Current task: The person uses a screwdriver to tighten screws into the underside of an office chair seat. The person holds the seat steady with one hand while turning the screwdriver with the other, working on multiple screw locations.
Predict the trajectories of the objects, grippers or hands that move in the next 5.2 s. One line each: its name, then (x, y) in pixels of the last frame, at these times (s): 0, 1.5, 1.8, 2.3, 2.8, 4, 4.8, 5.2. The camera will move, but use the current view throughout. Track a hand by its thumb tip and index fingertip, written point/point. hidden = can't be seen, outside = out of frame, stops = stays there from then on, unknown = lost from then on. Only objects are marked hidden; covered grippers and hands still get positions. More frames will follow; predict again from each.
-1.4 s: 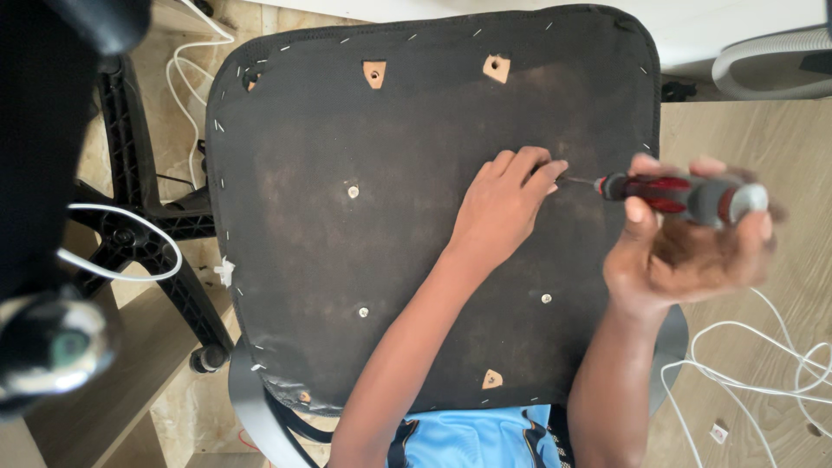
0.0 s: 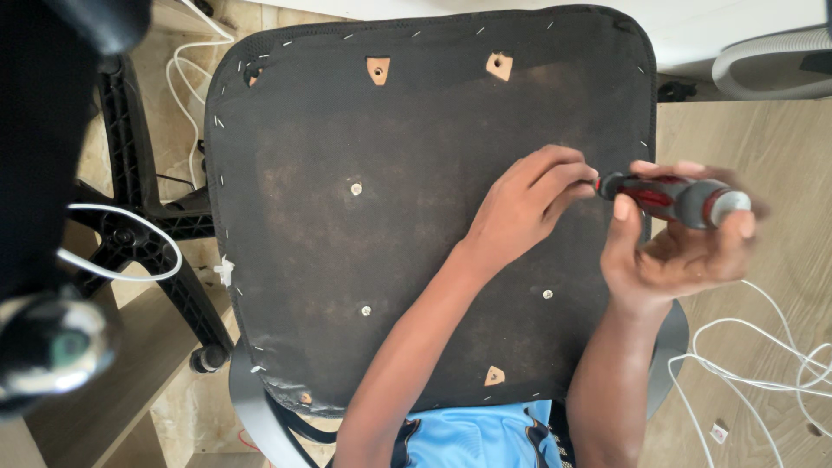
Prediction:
red and black screwdriver: (660, 196) (668, 199) (637, 215) (637, 194) (653, 211) (643, 209) (640, 199) (645, 193)
left hand: (589, 193)/(586, 171) (570, 185)/(576, 167) (564, 185)/(569, 171) (563, 183)/(568, 166) (563, 186)/(569, 167) (557, 185)/(565, 162) (555, 179)/(564, 165) (556, 180)/(567, 168)
right hand: (619, 196)/(737, 216) (572, 183)/(581, 175) (561, 192)/(577, 181) (561, 184)/(573, 178) (555, 189)/(576, 178) (554, 188)/(575, 177) (562, 185)/(569, 174) (593, 210)/(750, 194)

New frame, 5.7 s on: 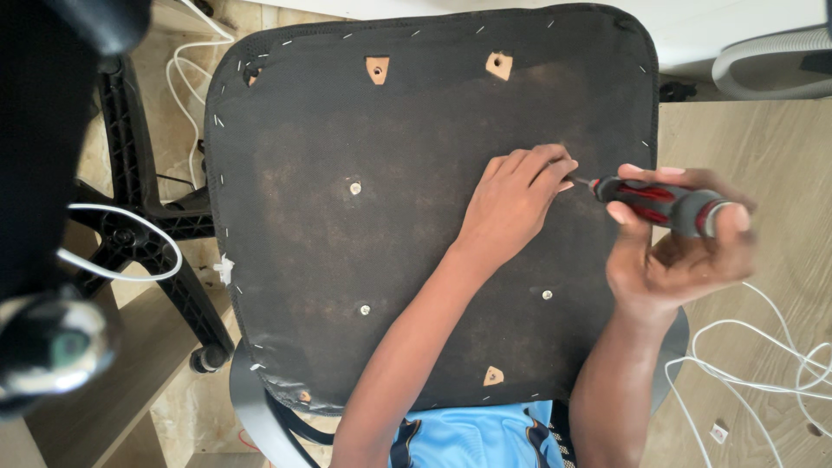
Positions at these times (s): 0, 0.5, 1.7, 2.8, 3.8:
red and black screwdriver: (653, 202) (631, 201) (656, 184) (639, 193) (653, 186)
left hand: (568, 186)/(571, 162) (545, 185)/(565, 164) (544, 174)/(552, 152) (535, 173)/(543, 154) (517, 176)/(544, 144)
right hand: (618, 195)/(740, 207) (597, 200)/(702, 210) (614, 173)/(743, 181) (608, 187)/(717, 204) (620, 187)/(741, 198)

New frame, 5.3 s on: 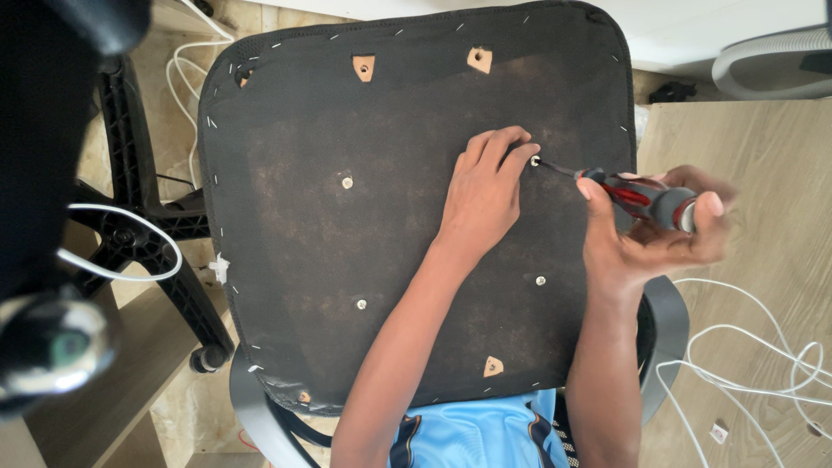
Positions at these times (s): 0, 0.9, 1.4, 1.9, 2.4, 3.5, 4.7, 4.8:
red and black screwdriver: (627, 195) (623, 182) (591, 202) (605, 212) (613, 196) stops
left hand: (513, 173)/(533, 144) (531, 190)/(574, 143) (552, 187)/(565, 157) (571, 207)/(581, 174) (505, 146)/(509, 120) (485, 137)/(502, 126) stops
right hand: (586, 184)/(712, 199) (585, 205)/(703, 193) (578, 224)/(639, 225) (592, 228)/(650, 224) (612, 217)/(685, 214) (603, 212)/(688, 210) (623, 230)/(698, 208) (615, 226)/(690, 213)

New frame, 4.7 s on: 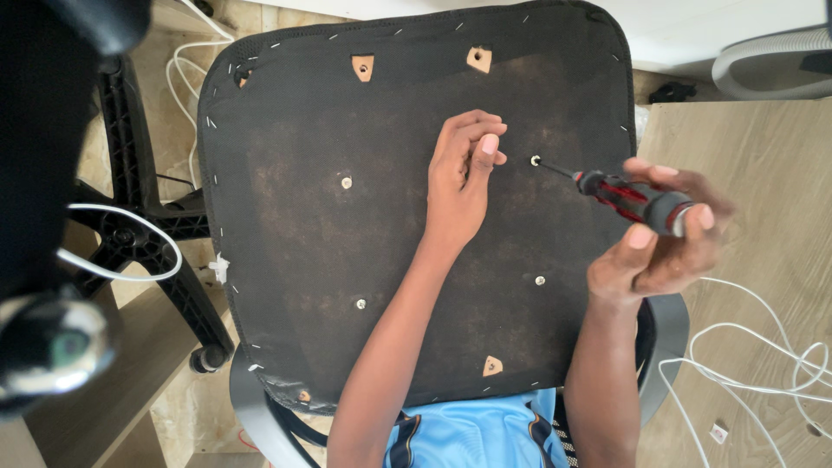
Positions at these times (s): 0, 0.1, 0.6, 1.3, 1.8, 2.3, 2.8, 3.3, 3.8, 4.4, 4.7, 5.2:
red and black screwdriver: (621, 196) (616, 198) (626, 199) (626, 214) (639, 208) (637, 208) (650, 189) (663, 177) (661, 181) (658, 184) (651, 190) (651, 187)
left hand: (490, 138)/(504, 128) (490, 138)/(504, 129) (490, 138)/(507, 135) (491, 145)/(508, 143) (492, 146)/(509, 146) (496, 147)/(510, 146) (468, 136)/(488, 141) (405, 114)/(439, 114) (409, 115)/(442, 116) (423, 115)/(449, 115) stops
right hand: (624, 231)/(700, 208) (616, 227)/(691, 214) (630, 226)/(690, 220) (624, 233)/(711, 232) (637, 225)/(724, 227) (615, 217)/(708, 231) (644, 204)/(742, 204) (675, 191)/(771, 182) (669, 193)/(771, 182) (675, 205)/(762, 180) (673, 211)/(757, 192) (669, 201)/(754, 187)

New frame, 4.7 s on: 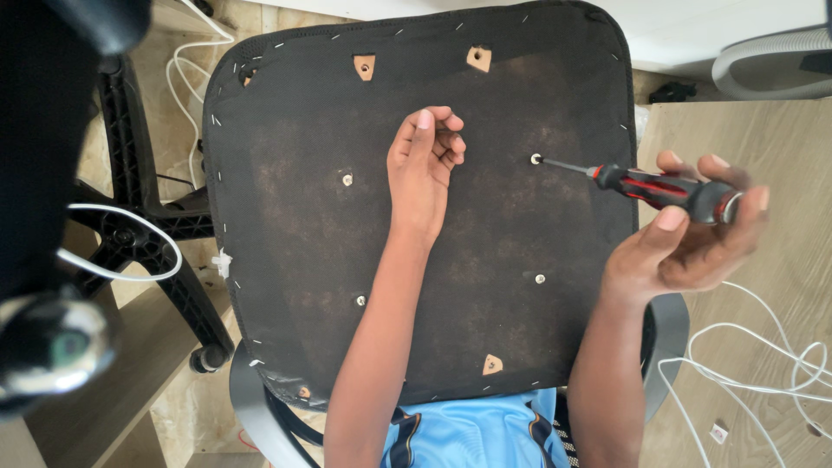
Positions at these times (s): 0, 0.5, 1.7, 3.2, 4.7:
red and black screwdriver: (650, 189) (650, 186) (632, 194) stops
right hand: (672, 210)/(756, 190) (669, 199)/(753, 185) (636, 213)/(725, 211) (633, 219)/(716, 215) (642, 224)/(714, 214)

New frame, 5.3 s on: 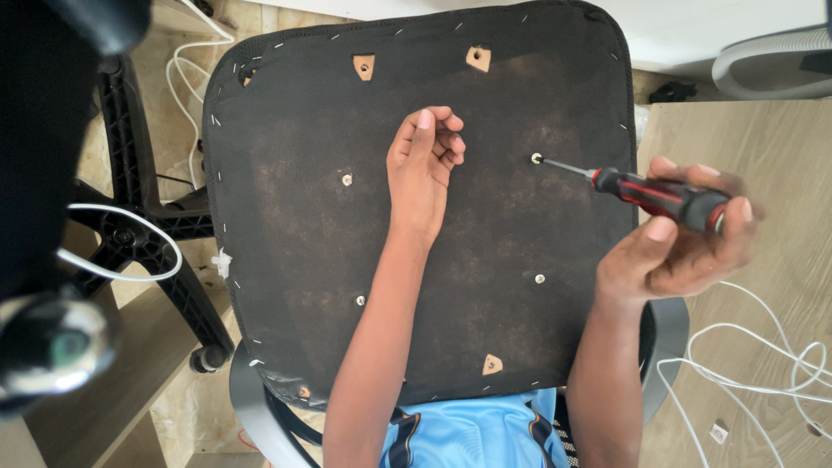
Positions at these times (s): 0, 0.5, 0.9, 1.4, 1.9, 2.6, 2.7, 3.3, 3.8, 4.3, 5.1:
red and black screwdriver: (642, 194) (653, 190) (644, 194) (636, 196) (659, 179) (660, 187) (653, 184) (658, 190) (655, 191) (658, 195) (648, 191)
left hand: (425, 114)/(450, 114) (461, 126)/(472, 116) (506, 178)/(537, 117) (508, 181)/(536, 122) (509, 180)/(536, 123) (431, 119)/(433, 96) (425, 117)/(429, 97) (423, 117)/(429, 98) (437, 121)/(428, 98) (441, 124)/(439, 106) (434, 121)/(435, 105)
right hand: (660, 216)/(739, 199) (655, 208)/(746, 200) (662, 215)/(742, 200) (653, 216)/(730, 211) (679, 204)/(771, 188) (674, 207)/(752, 197) (675, 207)/(753, 195) (677, 217)/(746, 201) (677, 210)/(755, 200) (678, 220)/(778, 209) (651, 219)/(734, 210)

